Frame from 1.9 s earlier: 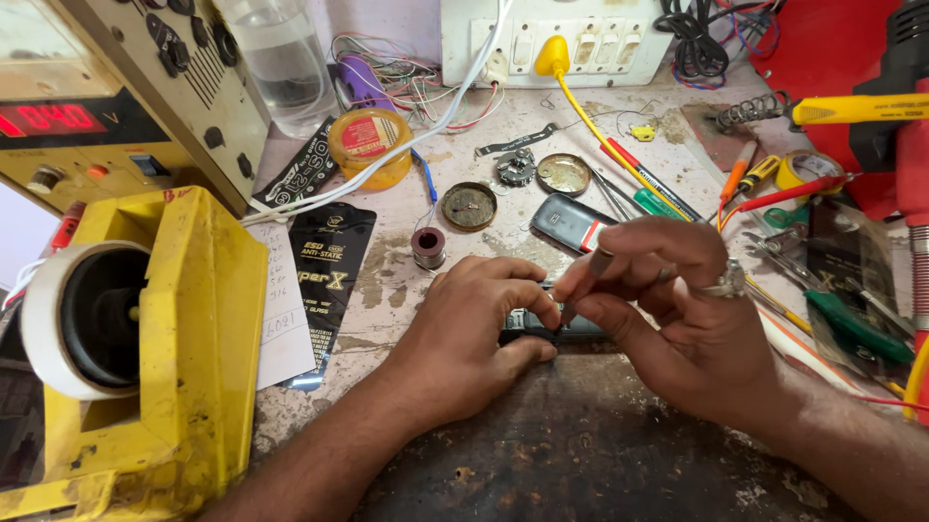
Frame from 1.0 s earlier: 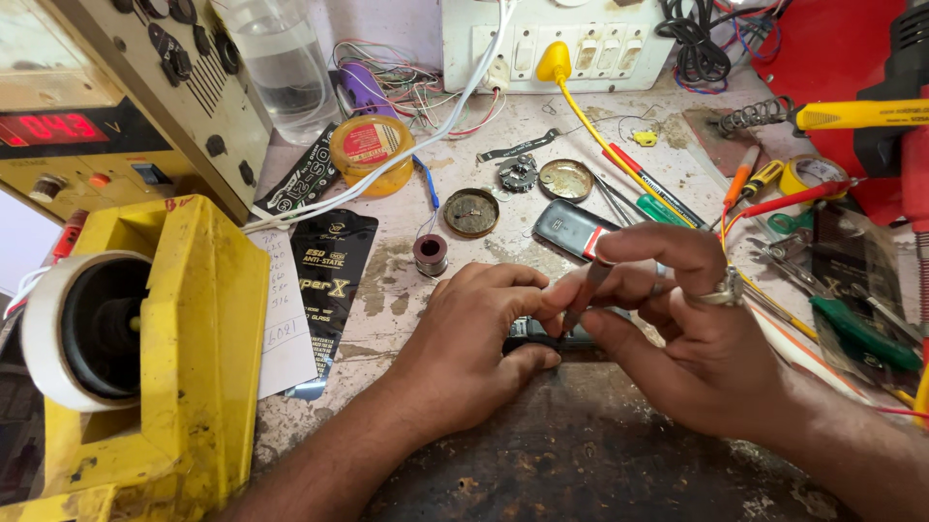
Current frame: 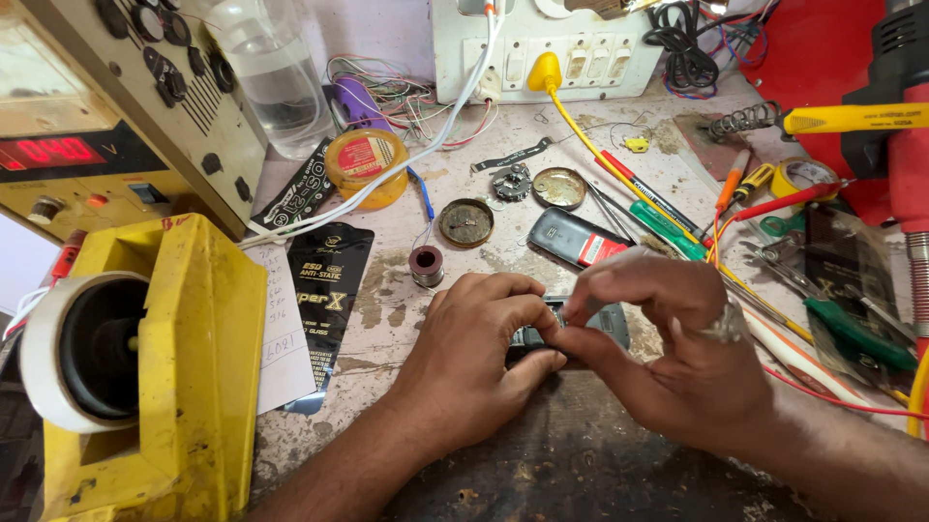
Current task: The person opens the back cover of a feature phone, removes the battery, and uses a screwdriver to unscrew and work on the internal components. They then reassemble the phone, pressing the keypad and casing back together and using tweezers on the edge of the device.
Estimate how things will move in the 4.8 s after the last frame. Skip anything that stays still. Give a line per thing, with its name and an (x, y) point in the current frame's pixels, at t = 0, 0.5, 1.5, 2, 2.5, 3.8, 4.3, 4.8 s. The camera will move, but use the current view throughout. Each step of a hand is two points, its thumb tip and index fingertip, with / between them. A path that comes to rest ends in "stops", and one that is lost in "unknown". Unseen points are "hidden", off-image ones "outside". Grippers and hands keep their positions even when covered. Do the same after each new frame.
black feature phone: (549, 328) (549, 326) (553, 330) (554, 332) (554, 320) (502, 206) (475, 212) (418, 239)
orange precision screwdriver: (581, 303) (589, 300) (585, 301) (624, 254) (633, 239) (596, 369) (587, 280) (543, 321)
left hand: (556, 366)/(546, 338) (557, 364)/(548, 340) (559, 368)/(549, 343) (565, 379)/(552, 340) (559, 353)/(546, 331) (474, 221)/(454, 210) (445, 185)/(439, 168) (395, 182)/(361, 166)
right hand: (569, 350)/(615, 278) (574, 334)/(616, 259) (572, 362)/(619, 258) (619, 296)/(669, 193) (643, 266)/(614, 218) (586, 394)/(567, 379) (573, 300)/(569, 276) (548, 332)/(554, 315)

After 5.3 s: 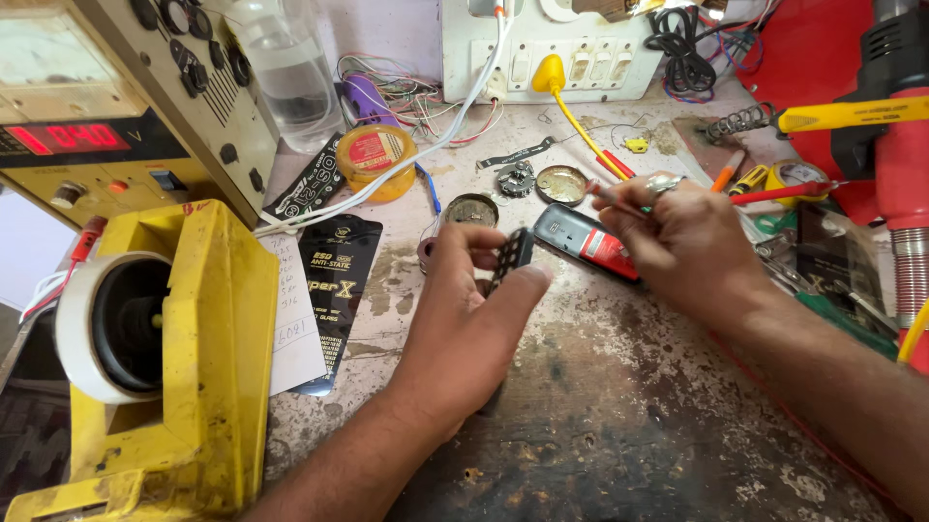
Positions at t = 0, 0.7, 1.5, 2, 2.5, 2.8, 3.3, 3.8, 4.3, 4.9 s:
black feature phone: (507, 276) (535, 342) (536, 349) (535, 348) (535, 345) (530, 327) (526, 329) (528, 333) (533, 332) (543, 331)
orange precision screwdriver: (617, 202) (635, 229) (594, 260) (578, 261) (572, 257) (567, 239) (555, 243) (555, 255) (572, 249) (589, 251)
left hand: (542, 268)/(505, 239) (544, 331)/(534, 307) (571, 403)/(547, 318) (571, 400)/(550, 312) (571, 397)/(559, 302) (574, 337)/(541, 302) (567, 341)/(543, 288) (552, 322)/(536, 303) (555, 318)/(541, 305) (567, 313)/(552, 306)
right hand: (608, 214)/(604, 200) (636, 243)/(684, 165) (582, 279)/(634, 205) (558, 303)/(598, 210) (544, 298)/(588, 204) (550, 280)/(580, 185) (534, 290)/(573, 198) (546, 301)/(560, 211) (553, 302)/(588, 209) (587, 278)/(592, 220)

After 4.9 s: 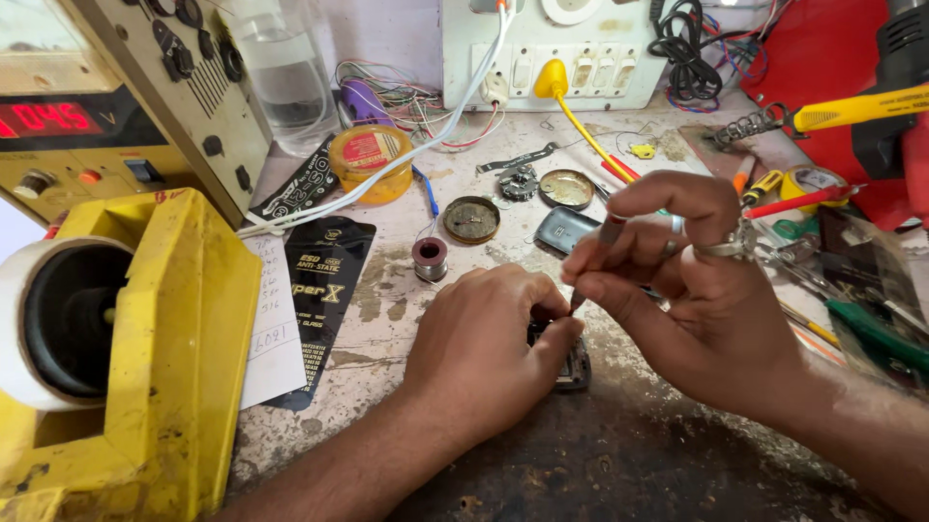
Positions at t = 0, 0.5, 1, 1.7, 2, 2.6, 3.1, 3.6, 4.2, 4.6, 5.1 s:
orange precision screwdriver: (595, 260) (616, 262) (602, 257) (595, 258) (598, 260) (597, 249) (599, 252) (603, 255) (607, 252) (596, 246) (605, 240)
left hand: (573, 328)/(556, 322) (578, 328)/(562, 323) (566, 350)/(558, 320) (578, 407)/(555, 320) stops
right hand: (594, 289)/(598, 227) (591, 283)/(636, 194) (596, 299)/(605, 227) (598, 294)/(605, 206) (597, 302)/(620, 200) (597, 297)/(588, 262) (586, 298)/(618, 195) (582, 284)/(609, 199) (591, 281)/(617, 181) (604, 290)/(613, 190) (594, 284)/(599, 204)

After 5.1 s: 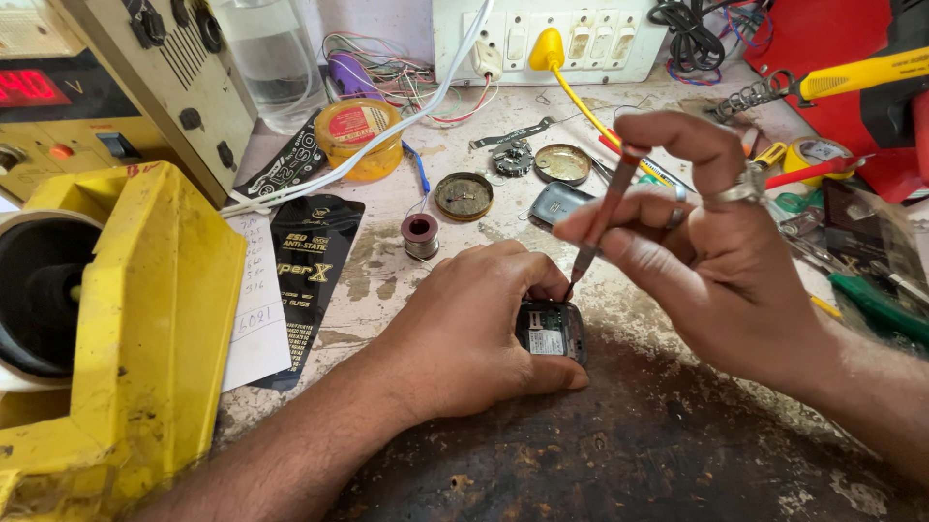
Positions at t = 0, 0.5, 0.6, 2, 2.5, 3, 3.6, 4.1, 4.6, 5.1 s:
black feature phone: (540, 332) (539, 330) (539, 330) (528, 311) stops
orange precision screwdriver: (602, 218) (598, 220) (596, 216) (603, 252) (603, 251) (595, 265) (600, 264) (600, 261) (595, 257) (589, 257)
left hand: (572, 387)/(552, 300) (575, 388)/(554, 297) (571, 389)/(551, 299) (565, 369)/(535, 282) (562, 370)/(534, 282) (562, 369)/(534, 282) (570, 362)/(537, 283) (573, 356)/(534, 282) (575, 356)/(536, 285) (582, 348)/(536, 283)
right hand: (591, 263)/(595, 181) (601, 249)/(585, 186) (591, 270)/(578, 208) (575, 313)/(629, 184) (562, 308)/(638, 182) (564, 324)/(618, 202) (572, 323)/(628, 190) (572, 320)/(628, 186) (580, 321)/(619, 191) (582, 331)/(608, 191)

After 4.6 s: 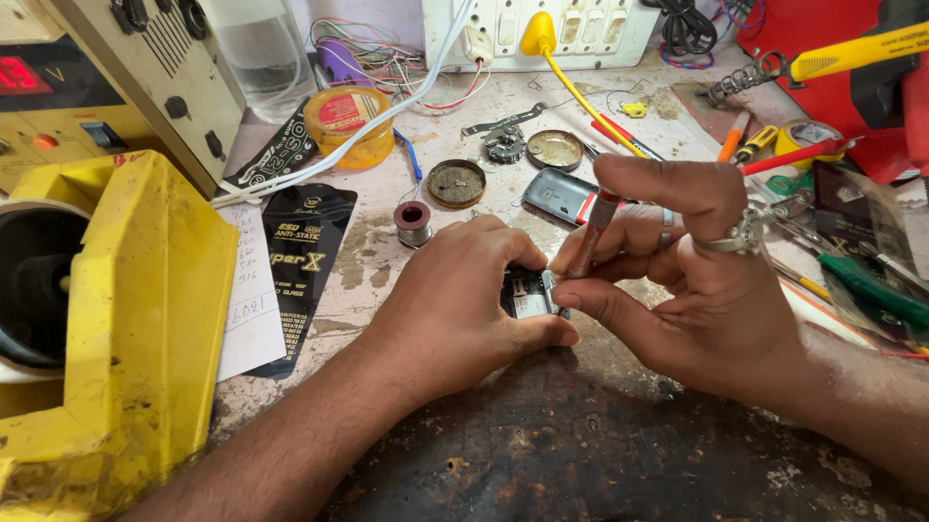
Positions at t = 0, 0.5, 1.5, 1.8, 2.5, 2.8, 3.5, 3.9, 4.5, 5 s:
orange precision screwdriver: (588, 242) (582, 243) (587, 231) (569, 242) (580, 226) (582, 225) (570, 245) (574, 241) stops
right hand: (574, 306)/(611, 176) (576, 317)/(600, 176) (568, 290)/(595, 165) (570, 297)/(558, 208) (567, 287)/(584, 160) (558, 283)/(585, 155) (565, 312)/(582, 180) (559, 311)/(582, 171) (562, 296)/(585, 161) (557, 310)/(581, 163)

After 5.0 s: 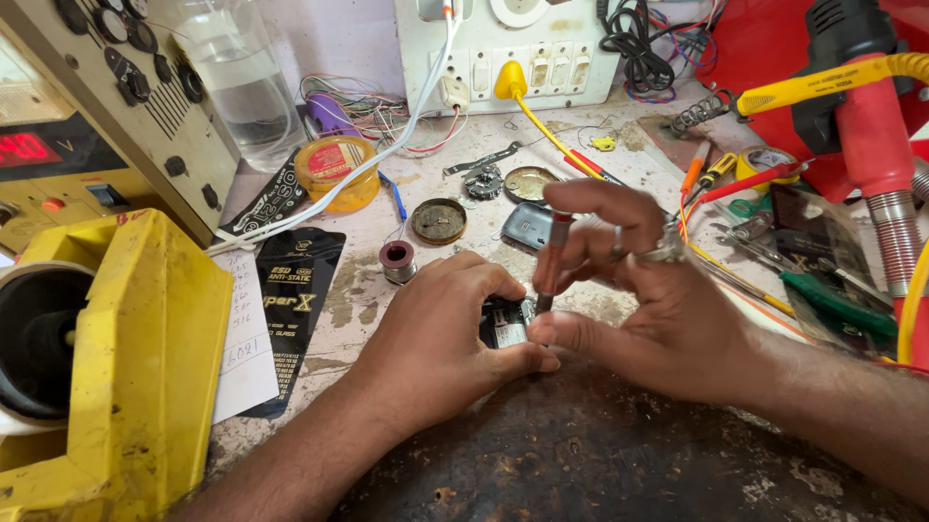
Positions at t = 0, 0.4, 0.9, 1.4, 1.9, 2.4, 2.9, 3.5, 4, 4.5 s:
orange precision screwdriver: (552, 265) (564, 263) (551, 257) (562, 253) (552, 255) (560, 269) (562, 266) (564, 264) (572, 257) (561, 266)
left hand: (548, 366)/(510, 301) (548, 365)/(510, 302) (551, 367)/(517, 297) (551, 367)/(512, 303) (555, 368)/(515, 303) (551, 363)/(516, 300) (552, 366)/(516, 302) (539, 385)/(523, 297) stops
right hand: (544, 337)/(555, 197) (541, 315)/(563, 193) (560, 326)/(566, 195) (550, 313)/(567, 185) (550, 326)/(562, 187) (548, 330)/(547, 218) (566, 320)/(567, 201) (569, 311)/(578, 190) (562, 312)/(582, 186) (564, 330)/(563, 220)

